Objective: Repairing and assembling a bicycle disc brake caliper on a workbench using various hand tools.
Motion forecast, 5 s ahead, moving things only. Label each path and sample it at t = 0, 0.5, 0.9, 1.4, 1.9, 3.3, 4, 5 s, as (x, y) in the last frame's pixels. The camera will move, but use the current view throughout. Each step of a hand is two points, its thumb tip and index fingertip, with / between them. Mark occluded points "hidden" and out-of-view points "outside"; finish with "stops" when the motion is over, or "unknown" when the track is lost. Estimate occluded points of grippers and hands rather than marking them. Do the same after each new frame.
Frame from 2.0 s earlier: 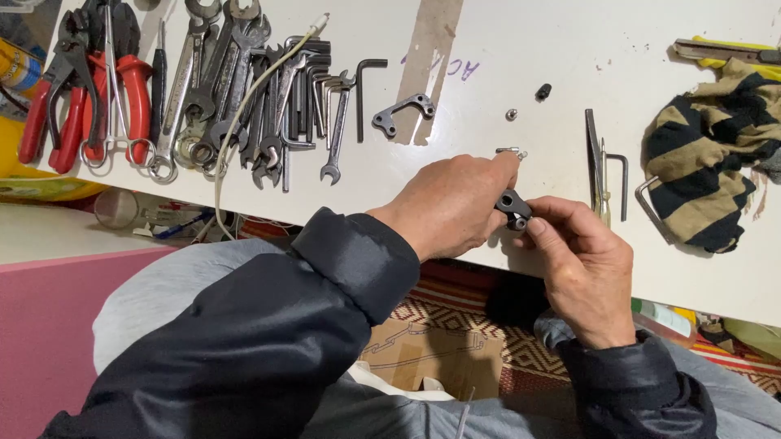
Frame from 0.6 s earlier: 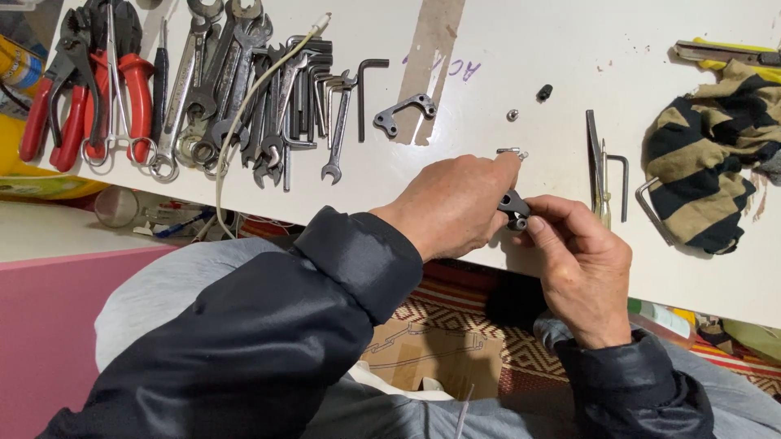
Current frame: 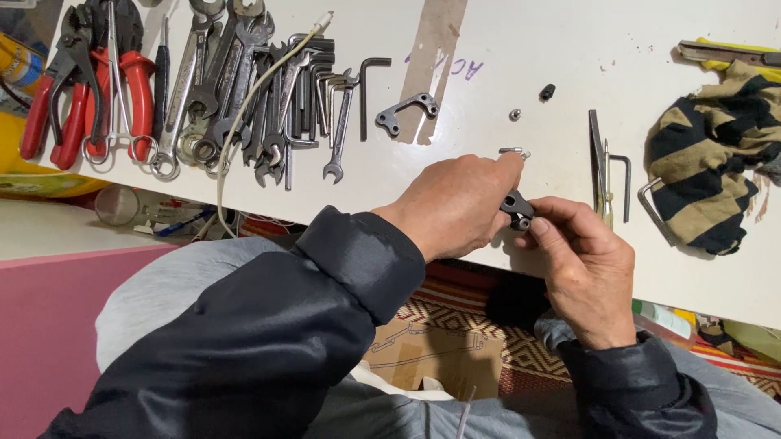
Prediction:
black brake caliper body: (514, 216) (513, 217) (514, 218) (515, 217) (506, 203) (506, 206) (531, 192) (614, 191)
black caliper lever arm: (517, 205) (518, 206) (520, 208) (517, 206) (565, 202) (537, 204) (602, 196) (652, 191)
left hand: (497, 210)/(497, 195) (498, 212)/(497, 195) (494, 212)/(496, 194) (497, 212)/(499, 196) (502, 231)/(509, 169) (493, 237)/(518, 160) (537, 228)/(543, 159) (621, 243)/(621, 157)
right hand: (536, 224)/(531, 207) (536, 224)/(533, 208) (539, 226)/(536, 210) (535, 222)/(531, 207) (571, 221)/(574, 200) (551, 215)/(553, 203) (614, 211)/(596, 204) (673, 208)/(676, 185)

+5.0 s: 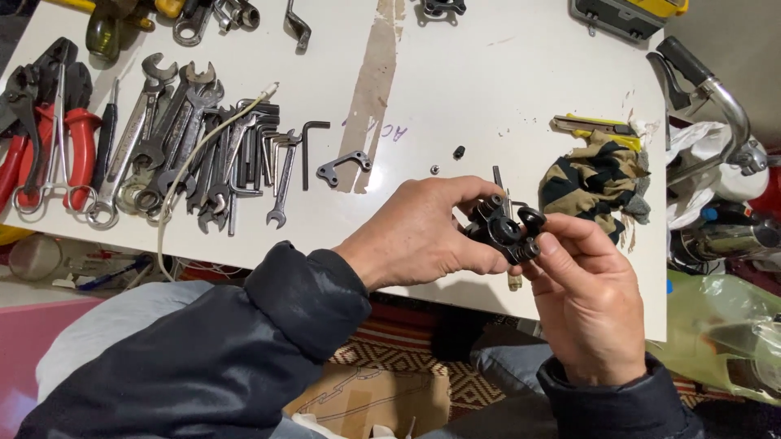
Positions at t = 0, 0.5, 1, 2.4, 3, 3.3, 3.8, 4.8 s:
black brake caliper body: (498, 228) (495, 226) (494, 225) (443, 243) (437, 244) (441, 241) (443, 241) (446, 247)
black caliper lever arm: (531, 228) (525, 227) (525, 227) (458, 252) stops
left hand: (503, 267)/(504, 202) (501, 265)/(497, 213) (502, 264)/(495, 209) (448, 273)/(450, 216) (438, 274)/(445, 217) (446, 249)/(444, 219) (445, 248)/(443, 219) (448, 273)/(437, 245)
right hand: (546, 240)/(546, 223) (545, 243)/(544, 225) (544, 245)/(542, 225) (476, 259)/(468, 250) (474, 263)/(457, 258) (474, 263)/(458, 260) (473, 261)/(470, 251) (466, 255)/(468, 254)

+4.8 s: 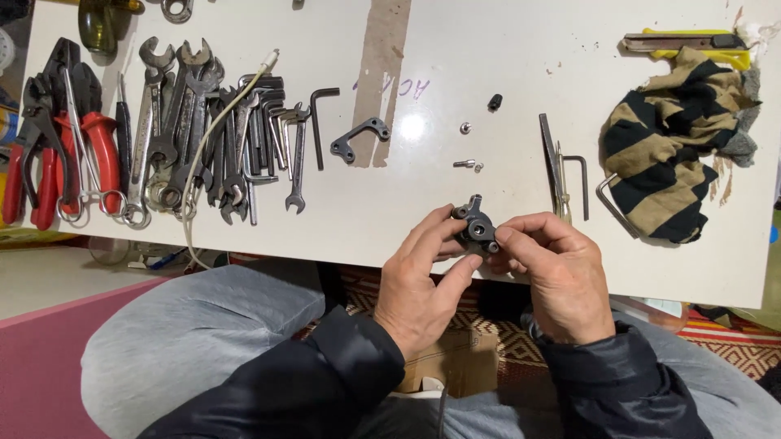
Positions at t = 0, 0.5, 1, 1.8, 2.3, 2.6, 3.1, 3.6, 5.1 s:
left hand: (475, 256)/(463, 225) (472, 254)/(466, 225) (473, 248)/(466, 230) (465, 231)/(465, 228) (467, 227)/(462, 223) (466, 228)/(461, 227) (468, 229)/(464, 206) (466, 227)/(466, 206) (477, 243)/(488, 214)
right hand: (499, 231)/(501, 230) (494, 231)/(499, 228) (493, 230)/(497, 228) (490, 234)/(495, 237) (487, 235)/(496, 243) stops

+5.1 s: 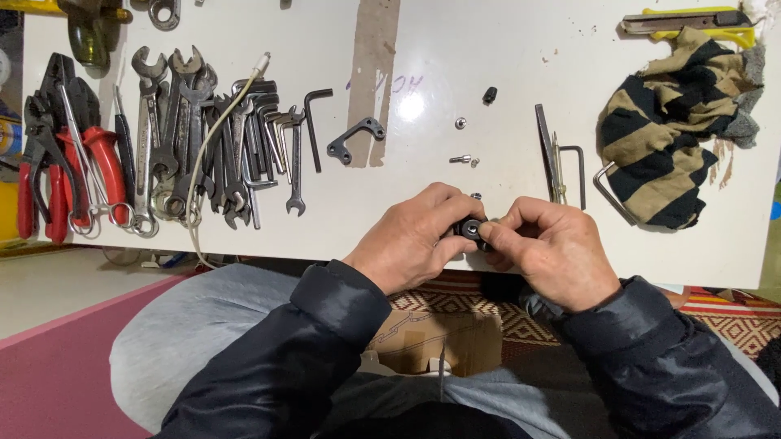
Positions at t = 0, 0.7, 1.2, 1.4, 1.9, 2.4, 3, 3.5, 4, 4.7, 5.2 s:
left hand: (474, 242)/(484, 213) (475, 238)/(487, 215) (471, 234)/(484, 213) (474, 238)/(488, 214) (473, 238)/(479, 230) (478, 242)/(484, 216) (477, 237)/(481, 226) (479, 242)/(485, 217) (482, 245)/(488, 220) (480, 242)/(480, 221) (478, 239)/(478, 220)
right hand: (481, 228)/(488, 241) (480, 228)/(491, 243) (480, 228)/(490, 244) (478, 230)/(487, 244) (484, 228)/(493, 241) (483, 231)/(490, 245) (481, 228)/(487, 247) (485, 231)/(492, 245) (568, 191)/(564, 184) (562, 185)/(559, 166) (582, 188)/(551, 182)

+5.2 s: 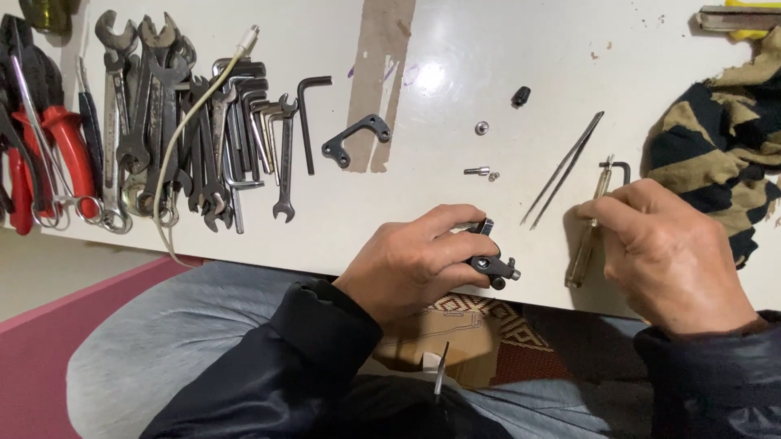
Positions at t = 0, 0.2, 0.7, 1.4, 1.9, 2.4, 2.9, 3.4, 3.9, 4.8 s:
clear-handled tester screwdriver: (588, 227) (576, 237) (635, 235) (583, 259) (589, 261) (609, 226) (609, 215) (623, 222) stops
right hand: (616, 218)/(581, 207) (629, 243)/(581, 210) (608, 249)/(630, 218) (552, 270)/(576, 251) (543, 267)/(569, 258) (576, 230)/(593, 241) (581, 224)/(622, 217) (504, 274)/(498, 259) (499, 264)/(508, 268) (491, 268)/(499, 268)

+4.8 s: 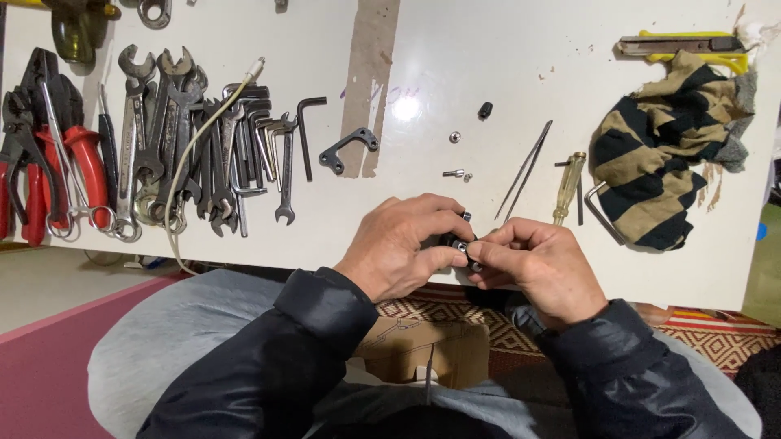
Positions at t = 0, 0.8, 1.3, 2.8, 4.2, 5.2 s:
short round-headed silver screw: (455, 137) (455, 137) (455, 137) (453, 136) hidden (468, 245)
right hand: (470, 252)/(477, 253) (468, 251)/(476, 253) (467, 252)/(476, 255) (459, 140)/(459, 127) (481, 141)/(473, 137) (470, 251)/(480, 238)

